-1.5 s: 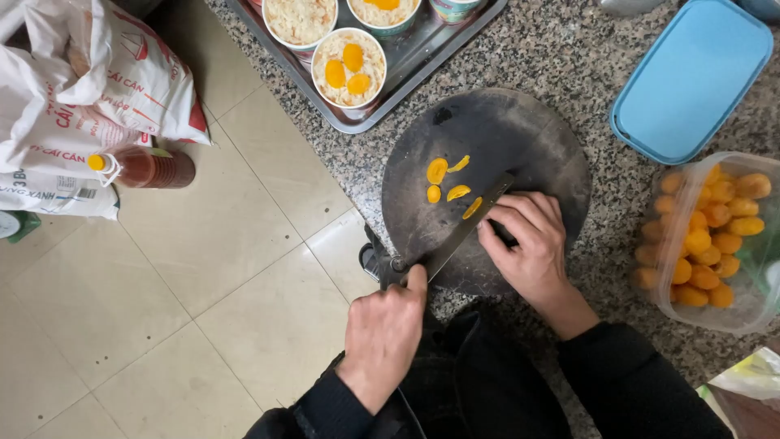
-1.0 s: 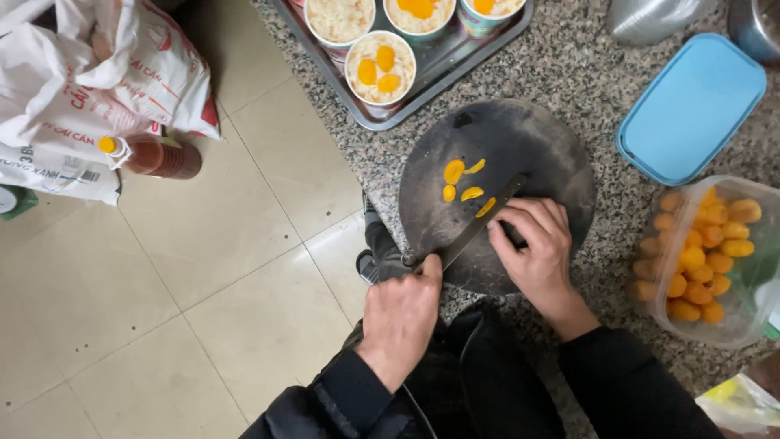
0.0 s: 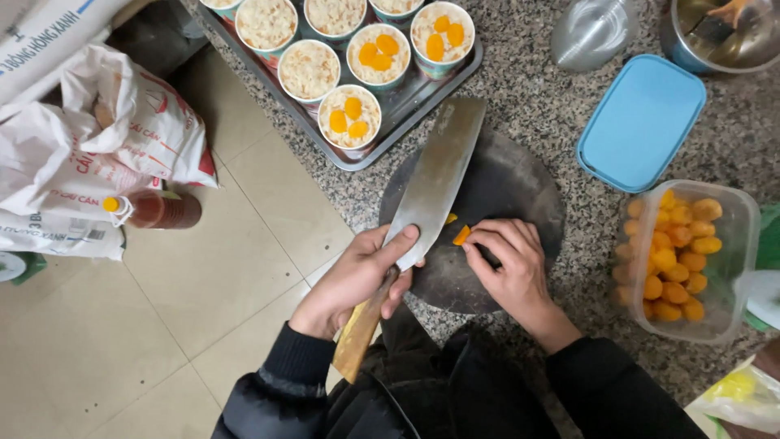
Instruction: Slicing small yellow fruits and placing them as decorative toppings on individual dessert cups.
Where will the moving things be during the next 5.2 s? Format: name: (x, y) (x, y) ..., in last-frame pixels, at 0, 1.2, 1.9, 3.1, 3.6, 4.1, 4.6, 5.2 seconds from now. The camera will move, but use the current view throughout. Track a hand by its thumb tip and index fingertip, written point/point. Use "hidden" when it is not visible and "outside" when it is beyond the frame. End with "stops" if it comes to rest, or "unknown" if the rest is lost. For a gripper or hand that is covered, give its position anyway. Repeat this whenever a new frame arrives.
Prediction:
cleaver with wooden handle: (424, 201) (447, 263) (448, 263) (445, 259) (447, 259) (427, 236) (441, 214) (421, 266)
left hand: (413, 226)/(421, 252) (395, 314)/(401, 314) (394, 314)/(403, 320) (390, 309)/(406, 304) (396, 309)/(409, 298) (417, 277)/(412, 285) (424, 231)/(425, 255) (387, 307)/(390, 311)

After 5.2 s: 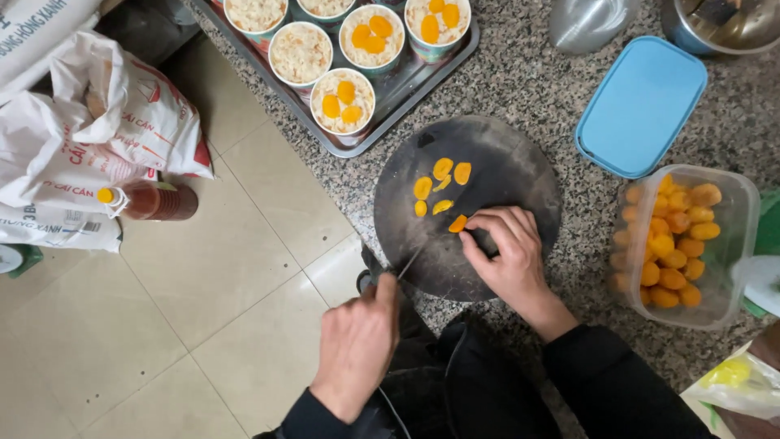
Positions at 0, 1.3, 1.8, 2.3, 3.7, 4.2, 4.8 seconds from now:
cleaver with wooden handle: (417, 254) (441, 252) (442, 252) (442, 252) (441, 250) (442, 249) (403, 229)
left hand: (383, 295)/(386, 298) (390, 303)/(394, 299) (394, 304)/(396, 297) (392, 306)/(398, 298) (389, 305)/(403, 304) (396, 298)/(403, 298) (400, 277)/(398, 295)

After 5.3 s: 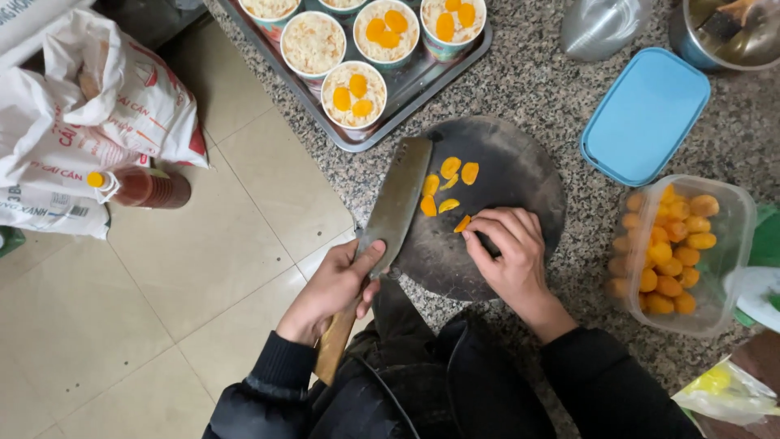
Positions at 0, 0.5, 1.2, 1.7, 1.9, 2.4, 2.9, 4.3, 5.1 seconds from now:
cleaver with wooden handle: (390, 219) (444, 250) (447, 253) (447, 252) (446, 251) (445, 249) (426, 260) (357, 271) (374, 288)
oval yellow fruit slice: (428, 206) (428, 206) (428, 206) (428, 206) (428, 206) (428, 206) (428, 206) (425, 233) (429, 248)
left hand: (379, 244)/(387, 263) (401, 299)/(403, 307) (393, 300)/(401, 307) (391, 301)/(403, 306) (394, 296)/(403, 303) (397, 295)/(406, 294) (371, 316)/(379, 306) (346, 311)/(336, 340) (349, 320)/(349, 340)
right hand: (468, 229)/(469, 229) (471, 227)/(475, 229) (473, 225)/(475, 228) (472, 225)/(477, 228) (473, 225)/(476, 228) (472, 224)/(476, 227) (491, 227)/(478, 224) (422, 243)/(431, 231) (441, 265)/(440, 247)

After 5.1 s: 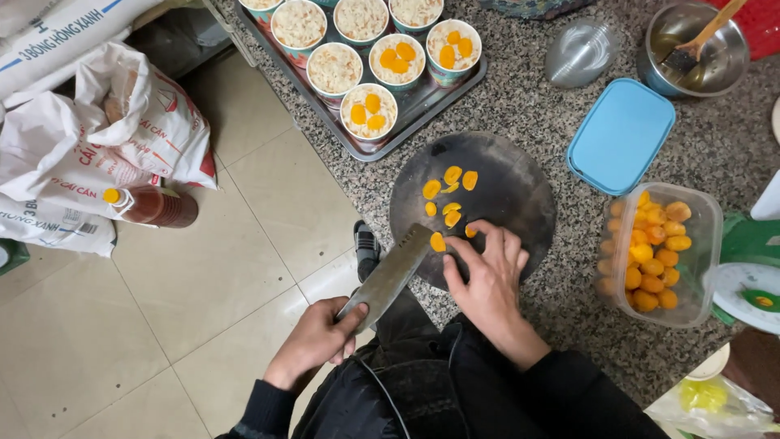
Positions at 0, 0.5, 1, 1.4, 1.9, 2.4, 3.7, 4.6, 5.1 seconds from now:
cleaver with wooden handle: (388, 278) (380, 269) (389, 258) (329, 208) (297, 106) (271, 109) (392, 228) (286, 128) (265, 115)
oval yellow fruit slice: (431, 189) (431, 189) (431, 189) hidden hidden hidden (440, 188) (320, 77) (328, 64)
small round yellow fruit slice: (430, 210) (430, 210) (427, 205) (368, 147) (338, 54) stops
oval yellow fruit slice: (438, 243) (419, 229) (430, 218) (372, 160) (342, 64) hidden (345, 69) stops
left hand: (365, 306)/(364, 326) (363, 296)/(359, 319) (373, 283)/(368, 304) (315, 234)/(315, 258) (287, 127)/(292, 153) (254, 137)/(251, 164) (375, 253)/(371, 275) (277, 159)/(288, 179) (255, 151)/(267, 175)
right hand: (448, 258)/(447, 242) (444, 233)/(448, 207) (450, 213)/(451, 192) (397, 159)/(394, 131) (312, 87)/(314, 62) (317, 72)/(329, 45) (480, 206)/(481, 192) (311, 101)/(311, 66) (302, 89)/(311, 63)

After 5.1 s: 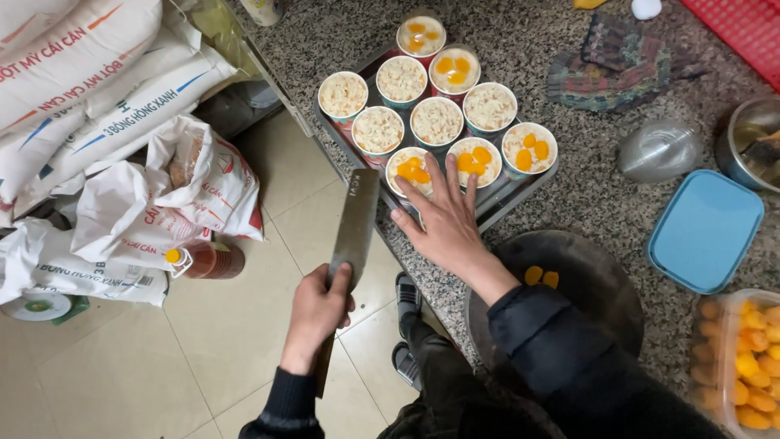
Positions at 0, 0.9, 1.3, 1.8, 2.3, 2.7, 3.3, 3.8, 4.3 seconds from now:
cleaver with wooden handle: (353, 232) (472, 311) (492, 316) (500, 321) (500, 321) (498, 321) (491, 326) (449, 268) (419, 164)
thin yellow fruit sliver: (560, 309) (560, 309) (560, 309) (560, 309) (560, 309) (560, 309) (556, 308) (501, 220) hidden
oval yellow fruit slice: (534, 274) (534, 274) (534, 274) (534, 274) (526, 281) (523, 282) (518, 288) (467, 213) (428, 121)
oval yellow fruit slice: (551, 279) (551, 279) (551, 279) (551, 279) (551, 279) (551, 279) (535, 288) (483, 205) (440, 113)
left hand: (346, 269)/(354, 289) (456, 336)/(450, 357) (467, 340)/(462, 358) (477, 344)/(470, 363) (478, 344)/(470, 363) (476, 342)/(468, 360) (470, 344)/(464, 361) (435, 294)/(435, 314) (414, 190)/(415, 208)
right hand: (393, 212)/(397, 182) (552, 317)/(552, 304) (552, 314)/(566, 289) (545, 324)/(557, 297) (546, 313)/(562, 287) (556, 313)/(569, 296) (569, 315)/(567, 298) (534, 265)/(540, 243) (420, 160)/(420, 129)

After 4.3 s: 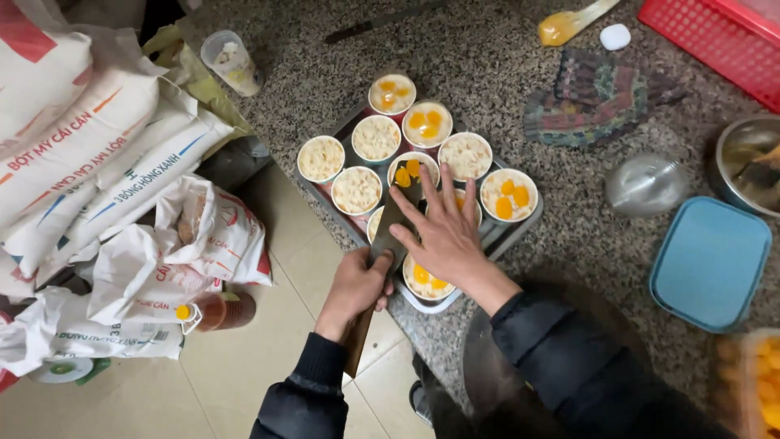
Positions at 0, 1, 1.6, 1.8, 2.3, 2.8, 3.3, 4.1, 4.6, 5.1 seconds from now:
cleaver with wooden handle: (392, 226) (351, 257) (450, 408) (459, 411) (492, 413) (460, 392) (475, 404) (368, 265) (366, 230) (369, 237)
small yellow fruit piece: hidden hidden (555, 394) (557, 394) (555, 393) (552, 351) (539, 364) hidden hidden hidden
half-moon yellow fruit slice: (527, 360) (527, 360) (527, 360) (527, 360) (527, 360) (527, 360) (528, 357) (406, 204) (400, 177) hidden
left hand: (389, 253)/(394, 270) (342, 297)/(338, 320) outside outside outside (443, 429)/outside (448, 435)/outside (359, 302)/(361, 322) (357, 265)/(363, 285) (360, 271)/(365, 291)
right hand: (391, 225)/(390, 191) (415, 201)/(422, 171) (565, 393)/(561, 376) (563, 406)/(565, 385) (555, 400)/(559, 391) (562, 354)/(563, 349) (549, 363)/(547, 360) (446, 193)/(450, 189) (427, 172)/(433, 169) (400, 205)/(399, 187)

